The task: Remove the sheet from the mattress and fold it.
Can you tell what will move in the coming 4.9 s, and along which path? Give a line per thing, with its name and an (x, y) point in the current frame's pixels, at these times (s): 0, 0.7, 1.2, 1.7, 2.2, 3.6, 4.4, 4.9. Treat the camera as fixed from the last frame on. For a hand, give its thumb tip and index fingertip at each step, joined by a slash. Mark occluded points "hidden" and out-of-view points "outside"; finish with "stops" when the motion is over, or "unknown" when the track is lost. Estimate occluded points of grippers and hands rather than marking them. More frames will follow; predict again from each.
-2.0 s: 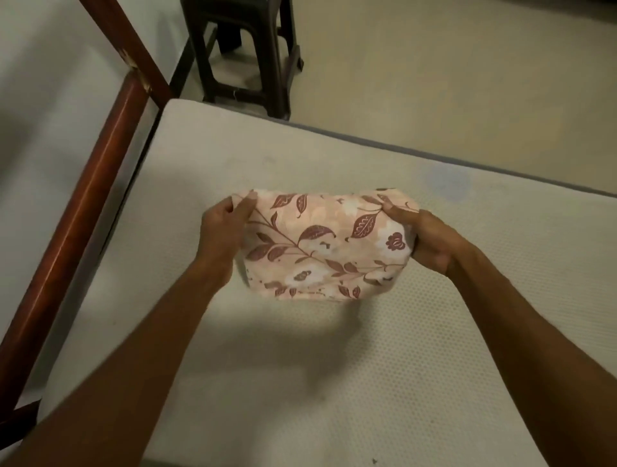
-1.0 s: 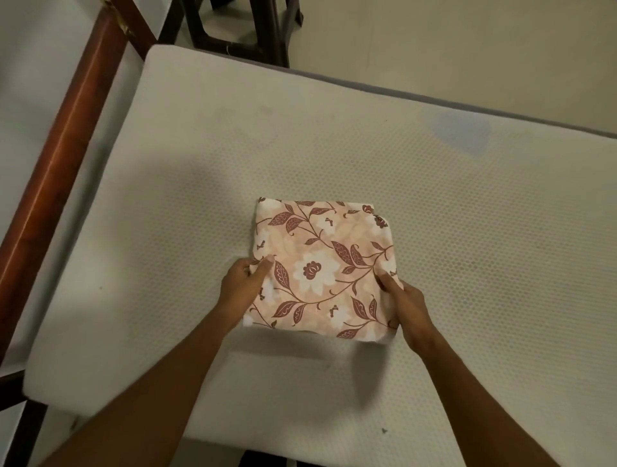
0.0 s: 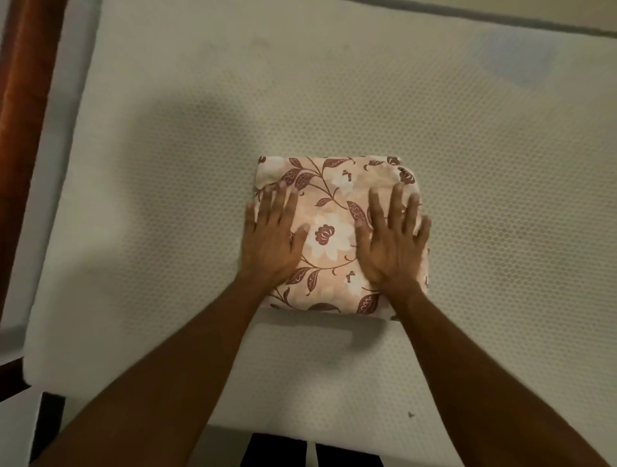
peach floral sheet: (335, 236) (337, 238) (328, 238) (331, 227) (339, 258) (346, 253) (353, 252) (354, 252)
left hand: (304, 226)/(291, 190) (272, 227)/(267, 240) (271, 227)/(274, 231) (251, 193)/(262, 201) (271, 238)/(270, 252) (300, 213)/(290, 213) (291, 226)/(277, 193) (327, 249)/(326, 260)
right hand: (364, 222)/(382, 192) (401, 236)/(421, 243) (377, 247)/(372, 242) (410, 216)/(391, 226) (410, 269)/(403, 280) (344, 234)/(357, 218) (392, 273)/(424, 244) (401, 259)/(427, 262)

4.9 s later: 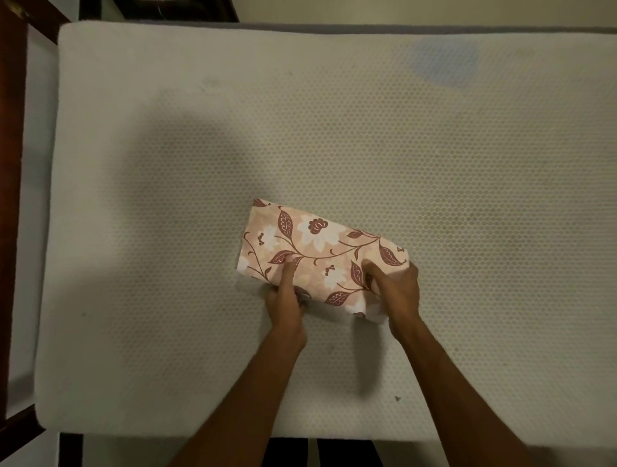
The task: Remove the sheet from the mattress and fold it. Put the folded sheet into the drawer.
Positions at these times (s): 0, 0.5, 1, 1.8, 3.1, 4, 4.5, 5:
peach floral sheet: (323, 260) (316, 274) (484, 405) hidden hidden hidden hidden outside
left hand: (295, 263)/(298, 271) (290, 261)/(296, 248) (489, 452)/(454, 352) unknown
right hand: (362, 261)/(389, 259) (358, 293)/(358, 278) outside unknown

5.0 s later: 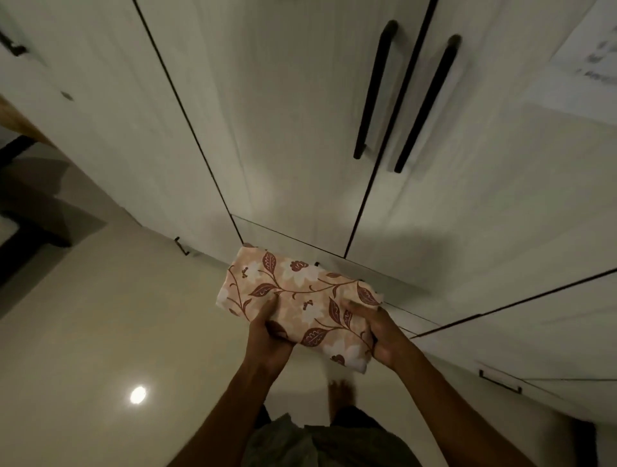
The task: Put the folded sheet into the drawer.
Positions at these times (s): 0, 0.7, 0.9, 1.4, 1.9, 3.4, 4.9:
peach floral sheet: (301, 302) (265, 295) (262, 294) (260, 298) (257, 293) (318, 323) (324, 303)
white drawer with black handle: (333, 291) (333, 291) (332, 291) (333, 293) (330, 311) (303, 350) (316, 324)
left hand: (282, 300)/(287, 292) (255, 292)/(261, 288) (255, 292)/(260, 286) (251, 295)/(257, 289) (246, 291)/(251, 286) (288, 311)/(286, 315) (278, 302)/(284, 308)
right hand: (343, 305)/(340, 299) (322, 302)/(329, 301) (317, 304)/(331, 292) (313, 311)/(328, 294) (303, 333)/(317, 323) (333, 335)/(336, 333) (372, 345)/(357, 345)

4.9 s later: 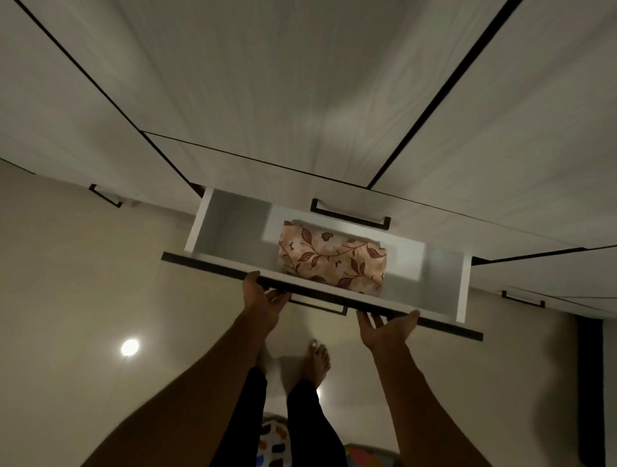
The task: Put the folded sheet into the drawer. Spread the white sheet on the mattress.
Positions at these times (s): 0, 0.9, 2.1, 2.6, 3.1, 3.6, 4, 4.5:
white drawer with black handle: (322, 284) (329, 229) (329, 229) (329, 229) hidden hidden hidden hidden
left hand: (264, 270)/(274, 275) (279, 227)/(303, 238) (218, 433)/(243, 391) outside unknown
right hand: (411, 304)/(385, 303) (420, 255)/(384, 243) outside outside unknown

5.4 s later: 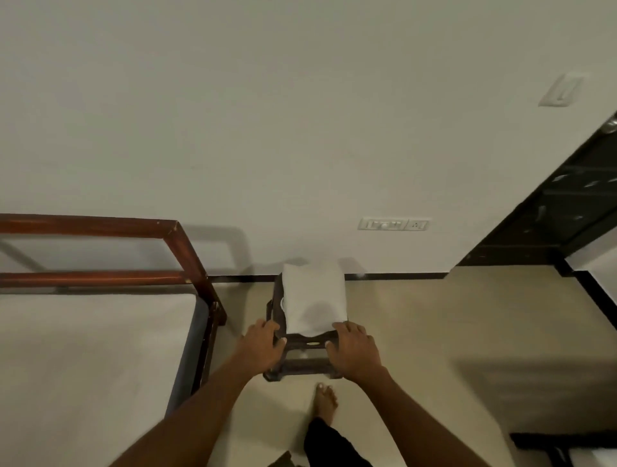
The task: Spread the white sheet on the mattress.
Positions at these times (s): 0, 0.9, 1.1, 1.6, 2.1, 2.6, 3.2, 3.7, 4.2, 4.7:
white sheet: (314, 297) (314, 292) (314, 294) (315, 276) (284, 257) (110, 342) outside outside outside outside
left hand: (284, 338)/(279, 329) (304, 306)/(291, 314) (303, 306)/(297, 312) (318, 266)/(310, 269) (278, 236)/(272, 233) (56, 328)/(70, 311) outside outside outside outside
right hand: (329, 343)/(335, 327) (320, 325)/(316, 289) (315, 325)/(316, 295) (336, 308)/(332, 306) (277, 283)/(296, 254) (115, 327)/(117, 306) outside outside outside outside

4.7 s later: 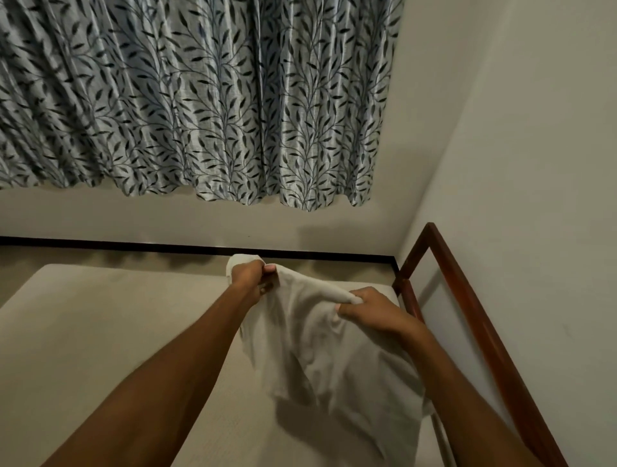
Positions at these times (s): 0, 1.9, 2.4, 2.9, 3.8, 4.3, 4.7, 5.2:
white sheet: (333, 354) (298, 353) (247, 349) (240, 337) (313, 355) (307, 378) (301, 376) (297, 376)
left hand: (265, 271)/(267, 266) (230, 293)/(237, 296) unknown
right hand: (341, 310)/(342, 317) (343, 298)/(349, 294) (253, 363)/(283, 328) (294, 343)/(287, 316) (359, 259)/(356, 264) (363, 269)/(355, 271) (348, 266)/(342, 266) (315, 310)/(332, 283)

